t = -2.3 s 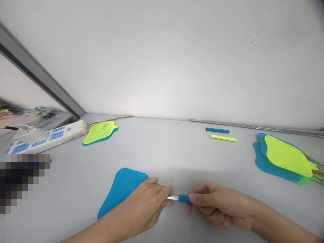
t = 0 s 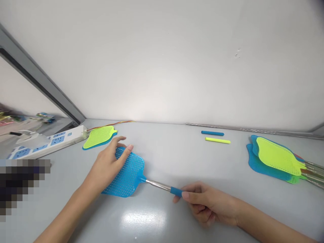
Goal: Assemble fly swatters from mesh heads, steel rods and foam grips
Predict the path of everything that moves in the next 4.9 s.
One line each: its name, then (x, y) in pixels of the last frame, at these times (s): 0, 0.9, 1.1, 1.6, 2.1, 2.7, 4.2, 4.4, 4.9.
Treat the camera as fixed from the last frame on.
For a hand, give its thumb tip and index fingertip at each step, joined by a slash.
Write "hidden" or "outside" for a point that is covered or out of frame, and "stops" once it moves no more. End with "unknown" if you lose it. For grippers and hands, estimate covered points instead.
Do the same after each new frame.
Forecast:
left hand: (133, 147)/(129, 140) (132, 147)/(125, 159) (132, 147)/(125, 159) (133, 147)/(127, 158) (132, 146)/(126, 157) (133, 147)/(128, 158) (137, 150)/(132, 160) stops

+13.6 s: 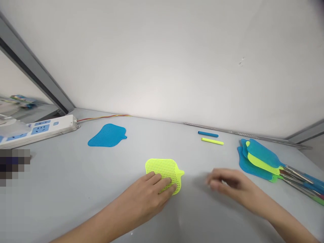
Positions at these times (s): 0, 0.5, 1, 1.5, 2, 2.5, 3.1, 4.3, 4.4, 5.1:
neon yellow mesh swatter head: (163, 176) (161, 173) (161, 172) (152, 163) (147, 161) (147, 161) (142, 155) (125, 139) stops
long steel rod: hidden hidden hidden (246, 134) (245, 135) (245, 138) (244, 140) (244, 130) (240, 136) (227, 166)
left hand: (167, 198)/(177, 191) (163, 190)/(170, 165) (160, 190)/(165, 159) (151, 173)/(156, 148) (140, 155)/(135, 135) (132, 144)/(125, 129) (142, 164)/(147, 144) (128, 148)/(131, 135) (131, 146)/(131, 130) (137, 152)/(143, 132)
right hand: (220, 176)/(214, 182) (207, 138)/(203, 140) (221, 133)/(215, 133) (227, 135)/(223, 131) (226, 135)/(224, 132) (227, 136)/(224, 136) (226, 135)/(224, 136) (231, 129)/(221, 126) (229, 134)/(216, 132) (209, 160)/(197, 163)

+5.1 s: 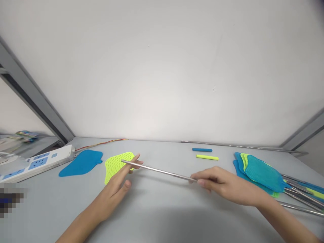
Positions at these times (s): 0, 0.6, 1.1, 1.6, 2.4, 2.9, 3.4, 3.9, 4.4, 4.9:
long steel rod: (218, 185) (210, 202) (209, 202) (208, 204) (191, 210) (185, 202) (184, 205) (183, 206) (185, 206) (186, 204)
left hand: (130, 179)/(138, 156) (134, 167)/(146, 165) (135, 170)/(144, 169) (130, 170)/(131, 173) (121, 172)/(112, 185) (114, 172)/(115, 182) (117, 175)/(115, 183) (119, 171)/(114, 187) (124, 176)/(114, 190) (128, 173)/(120, 184)
right hand: (200, 181)/(191, 184) (188, 194)/(185, 207) (185, 194)/(190, 207) (184, 198)/(188, 212) (162, 200)/(159, 212) (157, 193)/(160, 205) (157, 193)/(160, 205) (156, 195)/(160, 207) stops

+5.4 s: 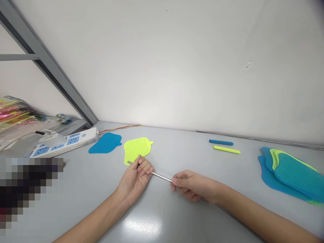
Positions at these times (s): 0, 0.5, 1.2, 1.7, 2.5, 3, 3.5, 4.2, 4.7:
long steel rod: (200, 194) (200, 195) (199, 200) (199, 199) (200, 195) (202, 192) (205, 191) (206, 189) (206, 193)
left hand: (144, 156)/(140, 163) (144, 159)/(140, 167) (147, 164)/(142, 173) (151, 167)/(146, 174) (153, 159)/(156, 162) (152, 156)/(158, 161) (154, 153)/(149, 171) (159, 163)/(152, 180) (161, 168)/(152, 184)
right hand: (172, 181)/(176, 191) (171, 181)/(176, 193) (172, 187)/(176, 198) (171, 187)/(175, 200) (173, 182)/(176, 196) (174, 179)/(177, 192) (176, 176)/(178, 189) (178, 175)/(180, 188) (179, 180)/(183, 194)

